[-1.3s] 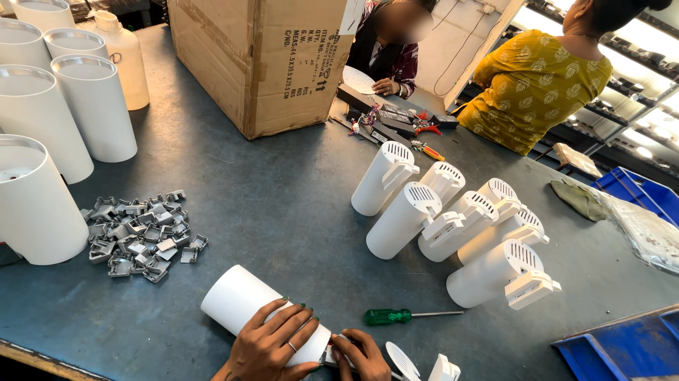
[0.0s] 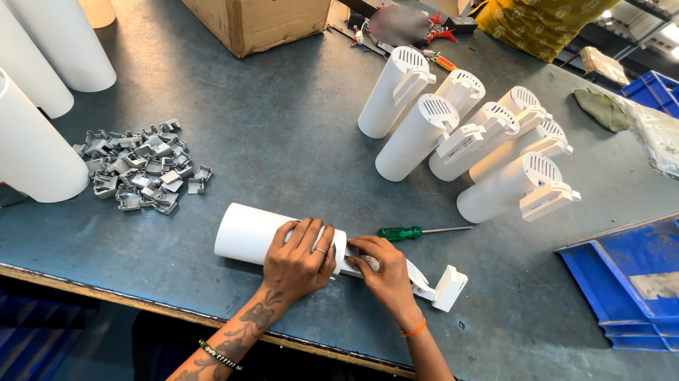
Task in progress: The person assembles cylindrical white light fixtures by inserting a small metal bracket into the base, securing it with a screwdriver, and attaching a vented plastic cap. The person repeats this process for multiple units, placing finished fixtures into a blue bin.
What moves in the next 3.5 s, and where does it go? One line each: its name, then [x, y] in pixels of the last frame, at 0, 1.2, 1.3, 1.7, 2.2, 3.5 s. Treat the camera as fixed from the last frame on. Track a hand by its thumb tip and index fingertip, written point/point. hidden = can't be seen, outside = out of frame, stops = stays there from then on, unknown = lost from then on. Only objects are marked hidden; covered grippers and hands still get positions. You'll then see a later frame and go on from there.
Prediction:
white cylindrical light fixture with mounting arm: [279, 240] [274, 245] [275, 248] [276, 260] [274, 255] [271, 243]
left hand: [330, 247]/[327, 226] [324, 252]/[323, 230] [326, 254]/[324, 231] [327, 266]/[323, 247] [322, 263]/[319, 245] [319, 250]/[316, 232]
right hand: [351, 259]/[349, 242] [347, 260]/[342, 259] [348, 260]/[344, 259] [353, 270]/[348, 267] [348, 267]/[344, 262] [330, 258]/[336, 253]

